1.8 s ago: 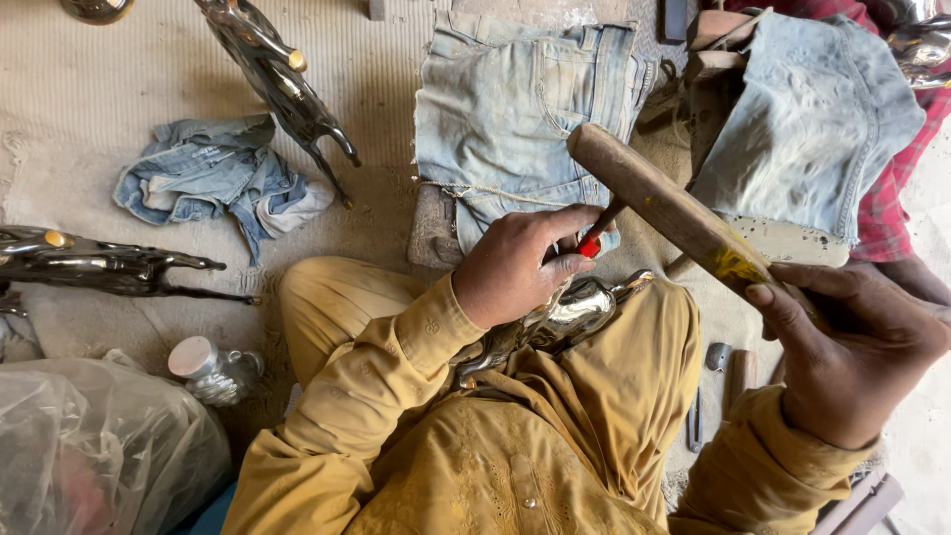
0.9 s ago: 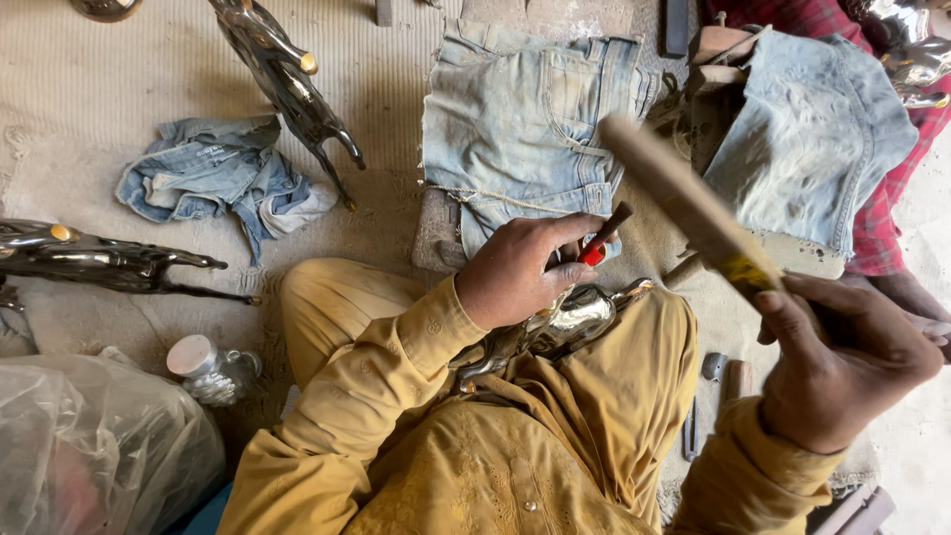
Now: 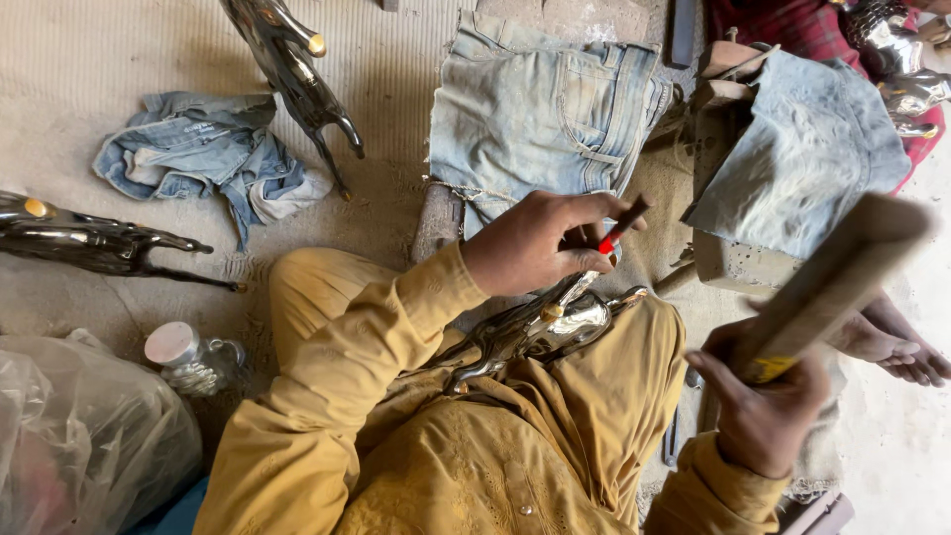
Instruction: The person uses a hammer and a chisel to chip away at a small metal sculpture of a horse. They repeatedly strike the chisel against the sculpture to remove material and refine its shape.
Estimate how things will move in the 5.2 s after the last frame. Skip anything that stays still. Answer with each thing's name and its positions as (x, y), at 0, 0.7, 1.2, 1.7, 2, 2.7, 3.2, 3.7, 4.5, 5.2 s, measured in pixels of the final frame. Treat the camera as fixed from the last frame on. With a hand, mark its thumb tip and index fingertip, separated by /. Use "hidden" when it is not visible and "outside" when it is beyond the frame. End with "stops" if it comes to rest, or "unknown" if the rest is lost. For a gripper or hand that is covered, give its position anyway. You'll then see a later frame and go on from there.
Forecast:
wooden mallet stick with yellow mark: (817, 297) (760, 252) (777, 238) (802, 230) (771, 239) (746, 245) (730, 244) (748, 240) (794, 221) (774, 231)
metal chisel with red band: (618, 230) (648, 231) (649, 229) (645, 228) (646, 233) (644, 236) (642, 238) (643, 239) (639, 241) (638, 246)
left hand: (612, 271)/(634, 218) (623, 276)/(658, 223) (623, 275)/(657, 217) (619, 275)/(657, 217) (616, 277)/(653, 220) (616, 282)/(651, 239) (609, 282)/(644, 230) (609, 285)/(643, 235) (614, 284)/(646, 224) (606, 291)/(638, 254)
right hand: (707, 344)/(748, 317) (736, 295)/(775, 289) (739, 294)/(774, 286) (754, 292)/(792, 285) (747, 299)/(779, 287) (745, 292)/(769, 279) (733, 283)/(761, 266) (734, 279)/(769, 262) (721, 287)/(751, 267) (715, 286)/(744, 274)

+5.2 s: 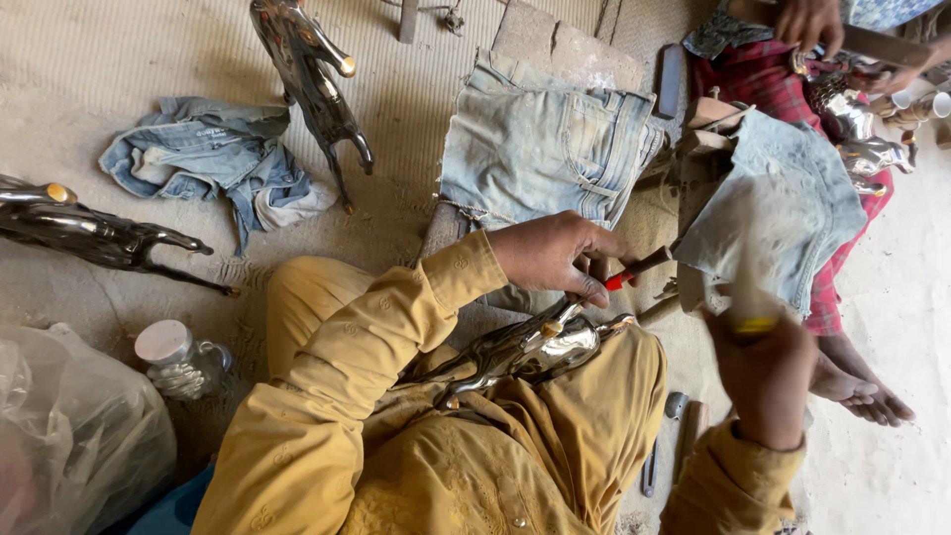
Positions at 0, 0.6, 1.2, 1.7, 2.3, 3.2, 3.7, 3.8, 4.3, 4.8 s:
wooden mallet stick with yellow mark: (753, 265) (763, 267) (820, 276) (772, 269) (718, 273) (585, 336) (586, 347) (596, 345) (598, 363) (621, 377)
metal chisel with red band: (633, 270) (633, 270) (627, 276) (626, 280) (624, 281) (463, 333) (473, 342) (478, 349) (472, 359) (478, 371)
shiny metal horse sculpture: (532, 345) (532, 345) (532, 345) (532, 345) (532, 345) (527, 344) (525, 362) (532, 362) (529, 375) (535, 383)
left hand: (603, 310)/(633, 278) (604, 313)/(632, 281) (602, 316)/(635, 271) (599, 323)/(632, 279) (594, 325)/(621, 288) (468, 340)/(469, 343) (480, 350)/(480, 348) (482, 360)/(483, 350) (478, 369)/(479, 372) (484, 377)/(480, 376)
right hand: (700, 312)/(726, 302) (717, 301)/(738, 289) (703, 308)/(724, 303) (689, 316)/(713, 300) (692, 309)/(715, 295) (546, 354)/(565, 328) (551, 359)/(570, 343) (557, 358)/(568, 342) (554, 381)/(559, 363) (570, 396)/(569, 376)

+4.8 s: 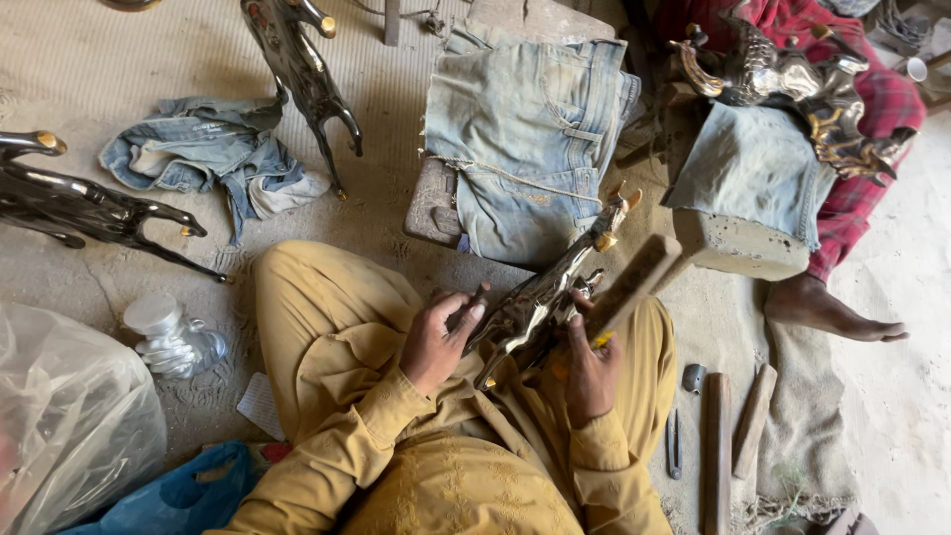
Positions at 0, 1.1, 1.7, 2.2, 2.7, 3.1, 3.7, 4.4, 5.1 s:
wooden mallet stick with yellow mark: (627, 293) (632, 272) (637, 270) (653, 264) (642, 280) (637, 274) (617, 243) (620, 220) (611, 227)
metal chisel with red band: (474, 302) (549, 268) (556, 268) (544, 273) (528, 294) (518, 266) (534, 257) stops
shiny metal horse sculpture: (535, 305) (517, 297) stops
left hand: (481, 305)/(477, 310) (548, 296)/(565, 259) (550, 297)/(566, 264) (541, 299)/(553, 274) (523, 307)/(542, 282) (529, 295)/(531, 266) (540, 285)/(545, 239) stops
right hand: (575, 319)/(572, 303) (658, 301)/(669, 279) (665, 307)/(671, 300) (660, 291)/(673, 278) (658, 306)/(662, 279) (674, 293)/(674, 281) (662, 261)/(668, 261) (666, 234)/(672, 230) (661, 239)/(661, 228)

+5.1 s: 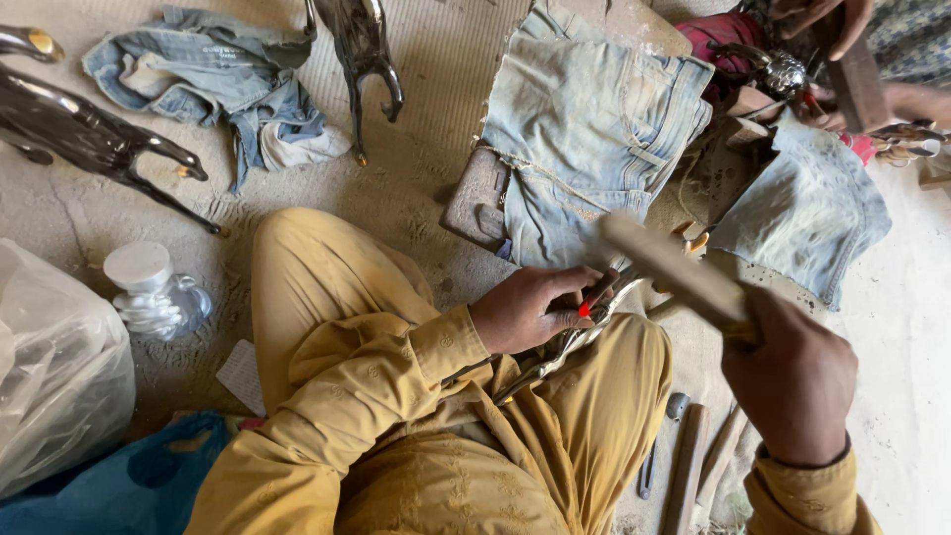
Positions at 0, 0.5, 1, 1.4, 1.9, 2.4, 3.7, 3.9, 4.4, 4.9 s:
wooden mallet stick with yellow mark: (684, 279) (713, 268) (669, 291) (702, 285) (653, 313) (637, 326) (680, 334) (735, 351) (727, 371) (671, 352)
metal chisel with red band: (596, 294) (593, 300) (588, 307) (586, 313) (580, 323) (575, 327) (612, 314) (619, 323) (613, 331) (603, 330)
left hand: (592, 328)/(610, 283) (591, 331)/(607, 295) (584, 330)/(598, 296) (583, 333)/(600, 301) (575, 336)/(591, 310) (572, 340)/(592, 312) (594, 342)/(630, 308) (597, 345)/(647, 315) (592, 346)/(634, 327) (588, 340)/(624, 322)
right hand: (740, 306)/(739, 293) (734, 307)/(739, 297) (720, 330)/(719, 315) (735, 315)/(742, 299) (723, 337)/(710, 318) (711, 341)/(702, 323) (682, 375)/(703, 364) (703, 377)/(728, 376) (720, 380)/(731, 374) (707, 379)/(714, 365)

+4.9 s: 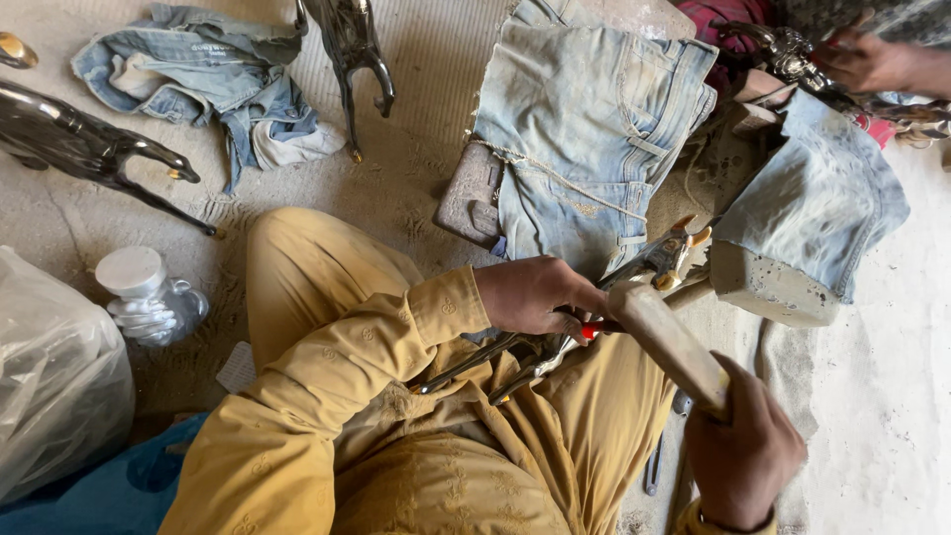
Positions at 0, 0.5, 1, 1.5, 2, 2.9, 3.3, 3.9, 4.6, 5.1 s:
wooden mallet stick with yellow mark: (672, 349) (688, 356) (776, 397) (718, 369) (652, 347) (690, 322) (716, 300) (703, 280) (729, 271) (731, 290)
metal chisel with red band: (599, 328) (597, 329) (596, 328) (591, 327) (575, 336) (569, 292) (599, 298) (602, 295) (604, 308) (596, 300)
left hand: (583, 339)/(620, 320) (580, 346)/(619, 324) (581, 342)/(615, 323) (582, 342)/(610, 323) (576, 340)/(599, 321) (580, 324)/(575, 294) (599, 331)/(611, 293) (604, 329)/(609, 289) (606, 342)/(608, 298) (606, 331)/(605, 296)
right hand: (709, 378)/(716, 363) (716, 370)/(726, 359) (720, 366)/(726, 378) (706, 371)/(725, 351) (712, 378)/(709, 362) (657, 401)/(699, 361) (742, 383)/(765, 359) (763, 347)/(780, 326) (785, 340)/(791, 331) (770, 367)/(787, 353)

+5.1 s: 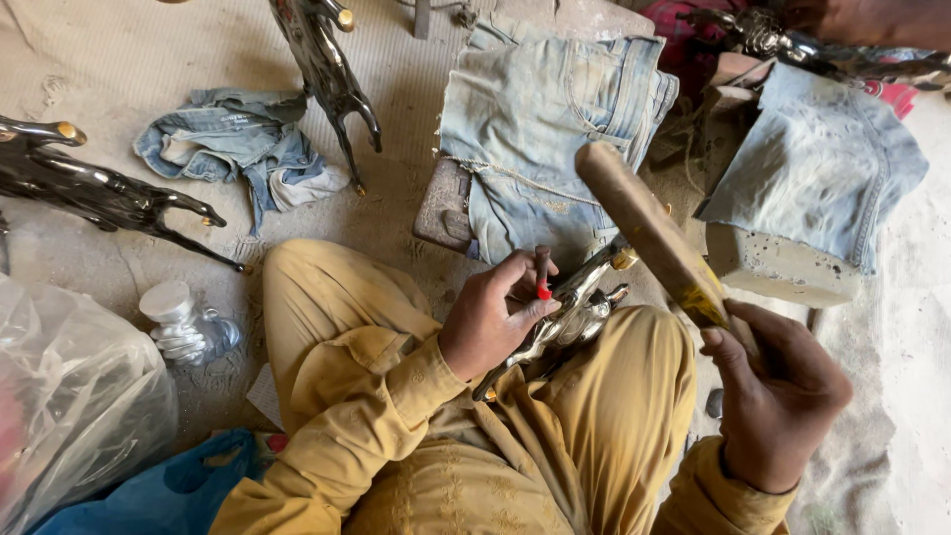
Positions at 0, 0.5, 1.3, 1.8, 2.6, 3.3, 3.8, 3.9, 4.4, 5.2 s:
wooden mallet stick with yellow mark: (664, 248) (632, 275) (611, 279) (610, 256) (605, 271) (601, 287) (626, 264) (600, 290) (630, 267) (677, 289)
metal chisel with red band: (542, 278) (551, 281) (545, 284) (544, 283) (544, 287) (545, 297) (546, 295) (545, 303) (549, 299) (554, 283)
left hand: (557, 307)/(549, 272) (562, 308)/(558, 272) (558, 308)/(548, 278) (559, 312)/(553, 276) (554, 315)/(553, 278) (558, 321)/(558, 285) (557, 322)/(556, 288) (555, 321)/(557, 287) (557, 326)/(562, 280) (553, 317)/(570, 265)
right hand: (712, 321)/(732, 305) (695, 328)/(714, 315) (655, 329)/(673, 308) (674, 309)/(699, 296) (657, 326)/(672, 323) (647, 335)/(668, 324) (698, 317)/(719, 319) (651, 346)/(669, 333) (686, 331)/(709, 330) (723, 365)/(740, 360)

